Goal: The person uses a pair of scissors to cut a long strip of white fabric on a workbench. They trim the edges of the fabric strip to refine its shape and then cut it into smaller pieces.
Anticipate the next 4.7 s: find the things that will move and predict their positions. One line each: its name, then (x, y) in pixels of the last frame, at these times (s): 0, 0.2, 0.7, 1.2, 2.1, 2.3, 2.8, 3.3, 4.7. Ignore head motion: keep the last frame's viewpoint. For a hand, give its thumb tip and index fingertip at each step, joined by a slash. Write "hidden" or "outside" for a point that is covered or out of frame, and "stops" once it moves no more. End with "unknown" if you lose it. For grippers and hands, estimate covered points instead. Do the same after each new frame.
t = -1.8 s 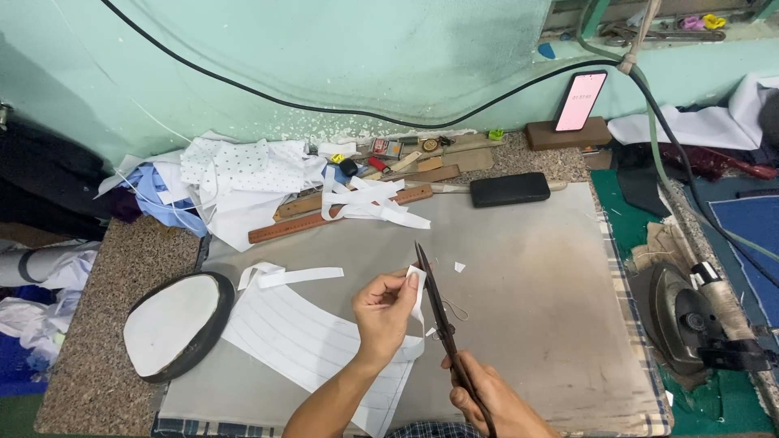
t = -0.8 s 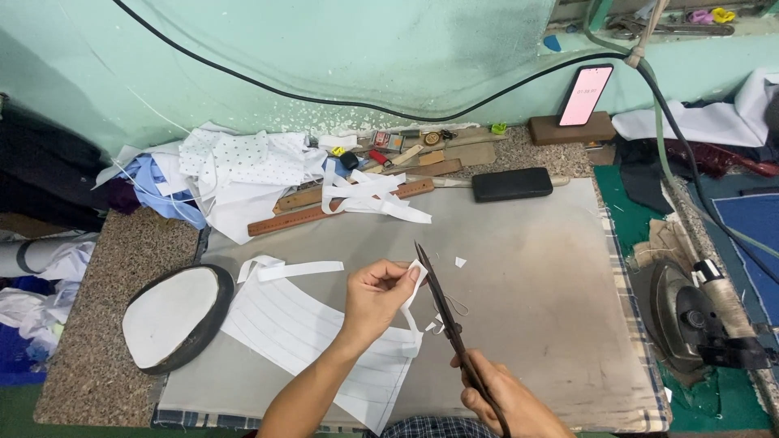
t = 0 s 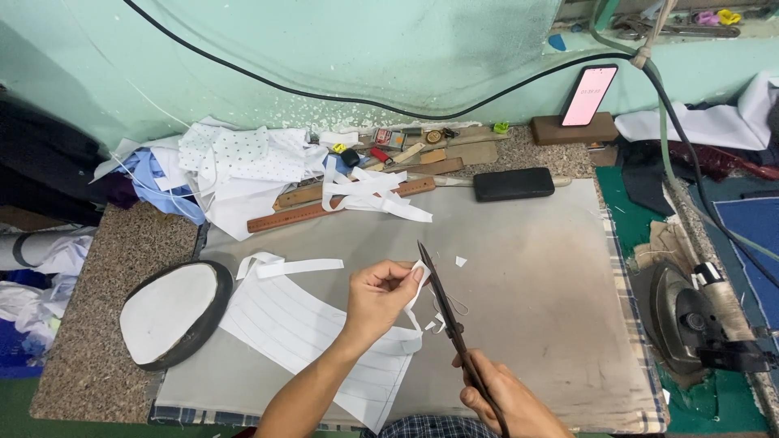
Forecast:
large dark metal scissors: (455, 331) (455, 331) (457, 333) (457, 333) (457, 333) (457, 333) (444, 336) (440, 338) (445, 333)
left hand: (419, 273)/(418, 281) (419, 274)/(418, 282) (420, 272)/(417, 279) (422, 273)/(419, 279) (421, 273)/(418, 281) (421, 272)/(417, 281) (407, 269)/(409, 281) stops
right hand: (460, 378)/(453, 380) (462, 373)/(455, 382) (464, 385)/(451, 379) (465, 386)/(454, 381) (469, 383)/(458, 383) (466, 376)/(457, 384) (446, 385)/(431, 384) (446, 384)/(434, 387) (453, 386)/(444, 380)

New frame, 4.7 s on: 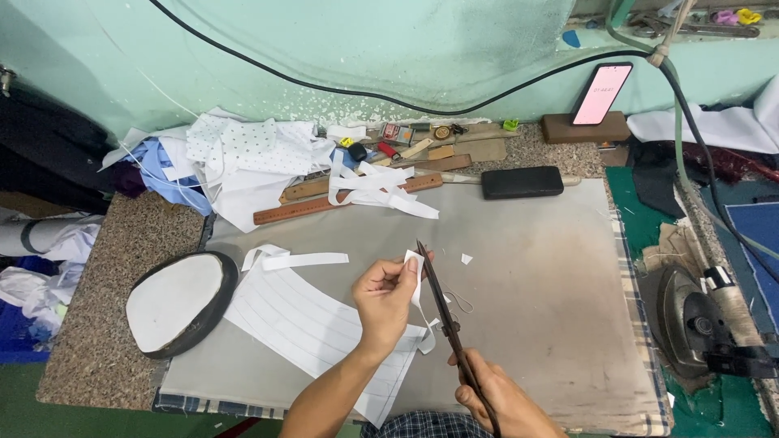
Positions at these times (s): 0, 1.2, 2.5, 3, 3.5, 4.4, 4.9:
large dark metal scissors: (450, 330) (455, 330) (455, 331) (456, 331) (498, 307) (549, 272) (549, 272)
long white fabric strip: (420, 309) (409, 314) (411, 311) (410, 312) (401, 302) (354, 353) (338, 358)
left hand: (412, 263)/(412, 275) (413, 263)/(410, 276) (415, 265)/(412, 276) (414, 264)/(411, 277) (377, 283)/(375, 276) (289, 341)/(305, 344) (290, 317)/(305, 326)
right hand: (457, 383)/(448, 377) (460, 383)/(455, 375) (461, 380)/(456, 376) (459, 383)/(458, 373) (487, 354)/(493, 331) (464, 264)/(471, 243) outside/(436, 427)

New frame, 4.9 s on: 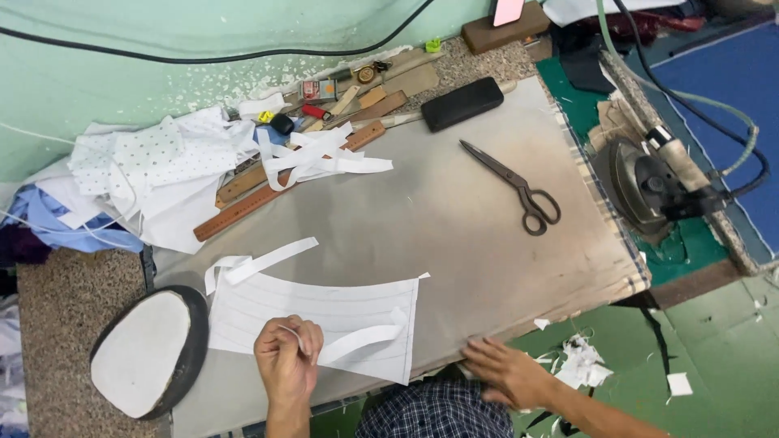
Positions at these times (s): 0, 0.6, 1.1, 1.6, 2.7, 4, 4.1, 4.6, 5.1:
large dark metal scissors: (516, 184) (516, 184) (516, 184) (516, 184) (513, 182) (478, 242) stops
long white fabric strip: (347, 343) (422, 348) (441, 315) (398, 263) (432, 258) stops
left hand: (282, 327)/(303, 330) (348, 302)/(369, 307) (429, 271)/(432, 280) (335, 201)/(335, 207) unknown
right hand: (480, 401)/(460, 365) (504, 400)/(506, 395) (456, 320)/(437, 267) (467, 299)/(464, 300) (538, 224)/(532, 208) (476, 280)/(497, 256) stops

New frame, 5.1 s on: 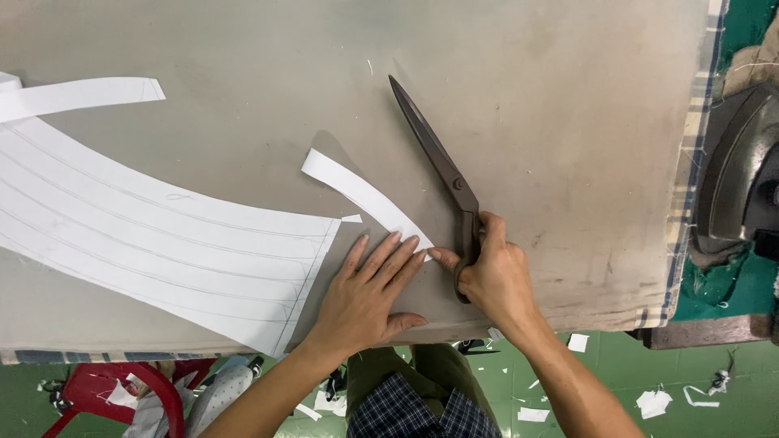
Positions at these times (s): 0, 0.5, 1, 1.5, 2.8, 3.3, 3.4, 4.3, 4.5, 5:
large dark metal scissors: (460, 190) (504, 332) (498, 360) (486, 344) stops
right hand: (432, 255)/(482, 221) (512, 398)/(505, 370) (512, 432)/(506, 405) (503, 399)/(492, 388) (508, 399)/(499, 389) (500, 398)/(499, 387) (499, 398)/(499, 388) (500, 399)/(497, 390) (499, 402)/(500, 391) (505, 398)/(503, 390)

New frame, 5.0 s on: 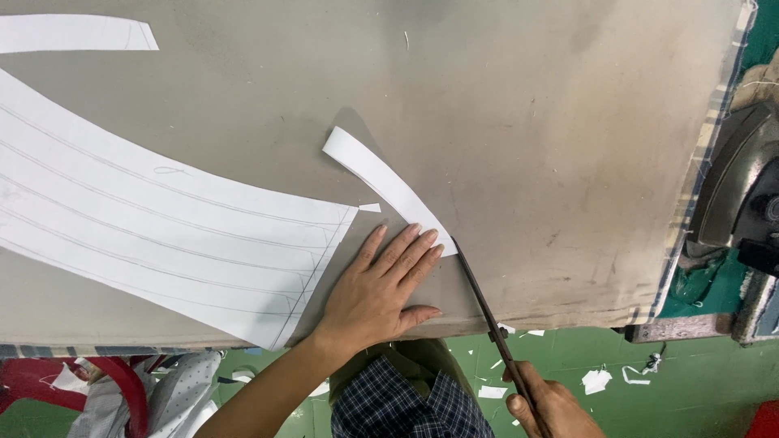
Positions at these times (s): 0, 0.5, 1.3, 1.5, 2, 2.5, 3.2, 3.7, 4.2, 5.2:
large dark metal scissors: (498, 336) (500, 330) (505, 328) (505, 327) (506, 326) (533, 329) (503, 351) (502, 321) (503, 320) (501, 351)
left hand: (443, 315)/(441, 245) (444, 313)/(440, 244) (443, 312)/(440, 244) (443, 313)/(439, 243) (444, 312)/(440, 243) (448, 249)/(449, 224) (453, 306)/(442, 241) (450, 305)/(436, 239) (450, 307)/(436, 238) (450, 305)/(444, 241)
right hand: (508, 393)/(500, 383) (513, 388)/(502, 377) (524, 385)/(511, 375) (523, 384)/(512, 369) (521, 381)/(513, 372) (532, 386)/(518, 371) (527, 410)/(511, 391) (524, 374)/(505, 365) (520, 377)/(512, 364) (518, 405)/(500, 396)

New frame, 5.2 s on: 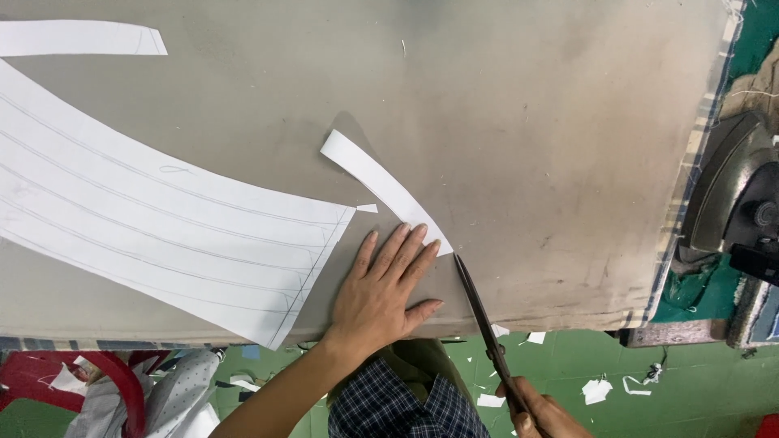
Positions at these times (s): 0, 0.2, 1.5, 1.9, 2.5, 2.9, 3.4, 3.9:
large dark metal scissors: (495, 353) (495, 345) (499, 330) (501, 329) (527, 328) (531, 333) (506, 340) (480, 362)
long white fabric strip: (389, 190) (389, 190) (389, 190) (389, 190) (378, 189) (337, 159) (402, 202) (402, 202)
left hand: (444, 303)/(439, 240) (444, 304)/(440, 242) (443, 302)/(439, 242) (443, 301)/(439, 240) (389, 239)/(439, 221) (346, 146)/(336, 140) (414, 303)/(418, 264) (416, 318)/(420, 253)
right hand: (512, 405)/(495, 397) (515, 396)/(495, 392) (512, 386)/(504, 379) (515, 385)/(507, 378) (524, 382)/(511, 368) (526, 391)/(510, 373) (507, 398)/(496, 375) (486, 424)/(485, 398)

